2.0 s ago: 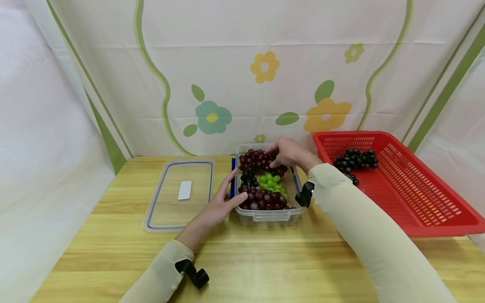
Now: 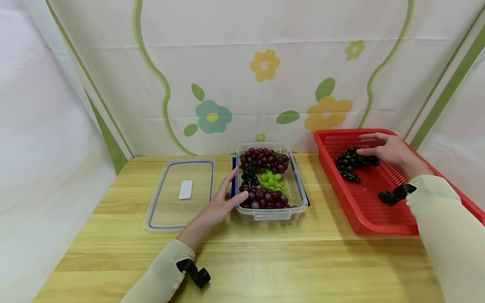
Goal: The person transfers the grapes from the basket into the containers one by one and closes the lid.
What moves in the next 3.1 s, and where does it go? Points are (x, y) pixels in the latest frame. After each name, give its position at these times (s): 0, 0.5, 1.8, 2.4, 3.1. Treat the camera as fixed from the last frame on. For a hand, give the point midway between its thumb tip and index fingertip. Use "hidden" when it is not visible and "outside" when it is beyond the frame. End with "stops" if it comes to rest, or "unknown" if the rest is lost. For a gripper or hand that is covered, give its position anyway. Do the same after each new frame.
black grape bunch: (355, 161) (351, 161) (355, 169) (353, 159) (357, 135)
right hand: (361, 142) (358, 156) (351, 165) (354, 151) (362, 128)

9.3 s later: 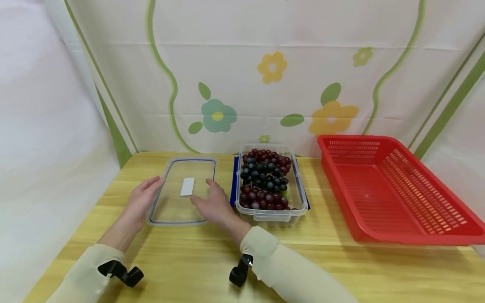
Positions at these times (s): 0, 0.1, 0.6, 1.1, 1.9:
clear lid with blue seal: (183, 190) (183, 191) (179, 191) (191, 168) (245, 151)
left hand: (158, 178) (158, 178) (148, 176) (153, 154) (209, 137)
right hand: (198, 188) (197, 188) (190, 193) (212, 166) (277, 144)

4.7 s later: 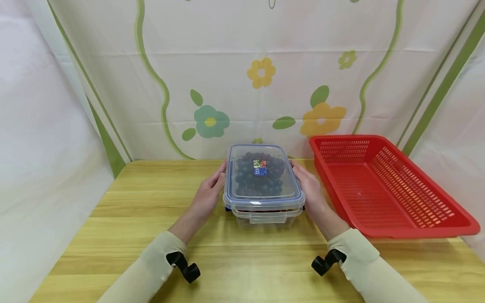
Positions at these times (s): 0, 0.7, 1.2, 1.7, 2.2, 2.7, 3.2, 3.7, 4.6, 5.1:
right hand: (295, 163) (296, 164) (294, 163) (294, 163) (293, 163) (293, 163) (293, 166) (294, 176) (297, 174) (296, 172)

